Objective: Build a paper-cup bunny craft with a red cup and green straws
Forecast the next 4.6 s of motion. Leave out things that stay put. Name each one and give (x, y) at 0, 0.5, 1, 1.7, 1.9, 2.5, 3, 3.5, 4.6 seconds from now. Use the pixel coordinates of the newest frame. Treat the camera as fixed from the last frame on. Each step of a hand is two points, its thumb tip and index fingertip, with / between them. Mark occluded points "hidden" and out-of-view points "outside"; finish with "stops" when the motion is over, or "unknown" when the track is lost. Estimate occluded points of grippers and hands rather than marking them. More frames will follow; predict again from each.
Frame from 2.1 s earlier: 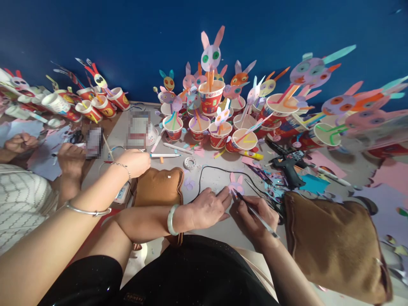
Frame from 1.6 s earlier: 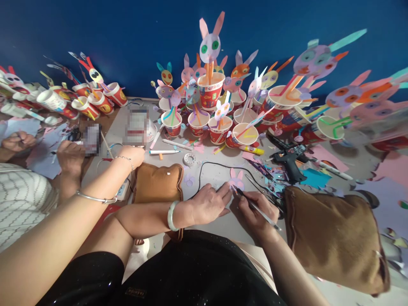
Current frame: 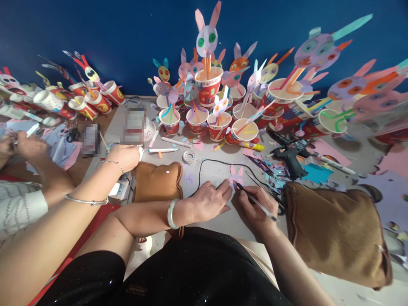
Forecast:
clear pen with black grip: (256, 201) (258, 203) (266, 203) (264, 202) (266, 202) (265, 201) (268, 200) (280, 198) (268, 196)
right hand: (242, 191)/(242, 190) (245, 192)/(244, 190) (252, 192)/(252, 192) (250, 192)/(250, 192) (250, 192)/(250, 192) (254, 191)/(252, 191) (254, 189)/(254, 190) (259, 188)/(260, 188) (254, 188)/(255, 190)

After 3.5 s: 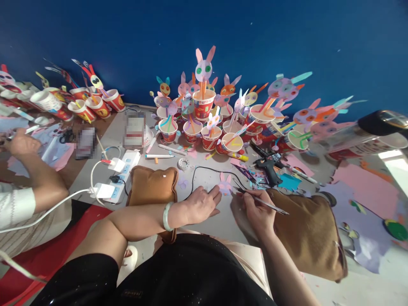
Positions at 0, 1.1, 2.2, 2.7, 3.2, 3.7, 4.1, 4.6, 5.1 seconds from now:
clear pen with black grip: (261, 201) (252, 200) (251, 206) (247, 204) (245, 203) (244, 202) (245, 202) (250, 202) (253, 203)
right hand: (244, 192)/(245, 193) (240, 193)/(241, 195) (237, 196)/(238, 197) (233, 196)/(235, 196) (231, 195)/(232, 196) (230, 195)/(231, 195) (231, 195)/(232, 195) (237, 195)/(239, 196) (240, 195)/(242, 197)

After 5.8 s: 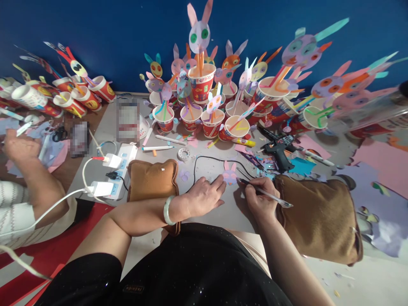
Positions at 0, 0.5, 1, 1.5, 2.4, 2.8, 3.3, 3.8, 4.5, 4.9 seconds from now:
clear pen with black grip: (265, 192) (252, 193) (250, 192) (251, 192) (254, 192) (255, 192) (265, 193) stops
right hand: (249, 184)/(251, 185) (238, 185)/(239, 186) (235, 184)/(237, 185) (237, 184)/(238, 185) (239, 184)/(240, 186) (239, 184)/(241, 186) (249, 185)/(250, 187) stops

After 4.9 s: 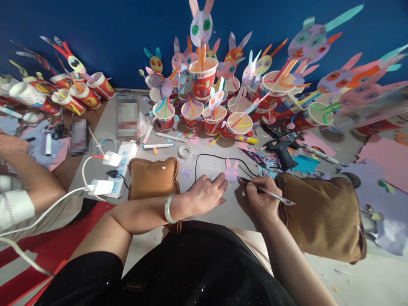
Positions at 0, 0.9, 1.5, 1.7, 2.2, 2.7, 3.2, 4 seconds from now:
clear pen with black grip: (266, 190) (273, 193) (259, 193) (258, 193) (256, 194) (258, 192) (255, 192) (257, 195)
right hand: (250, 182)/(252, 185) (254, 182)/(256, 185) (244, 184)/(246, 185) (242, 185)/(244, 186) (241, 186)/(243, 187) (242, 183)/(244, 185) (240, 183)/(243, 185) (241, 186)/(244, 188)

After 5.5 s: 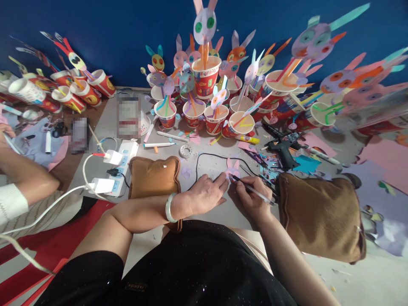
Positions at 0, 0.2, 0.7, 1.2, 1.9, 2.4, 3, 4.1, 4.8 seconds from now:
clear pen with black grip: (252, 190) (252, 189) (257, 191) (256, 191) (265, 191) (264, 190) (266, 191) (266, 193) (260, 191)
right hand: (238, 181)/(240, 183) (239, 182)/(240, 183) (241, 181)/(243, 183) (240, 181)/(242, 183) (249, 181)/(252, 184) (247, 180)/(250, 183) (251, 181)/(253, 183) (248, 184)/(251, 186) (244, 181)/(246, 183)

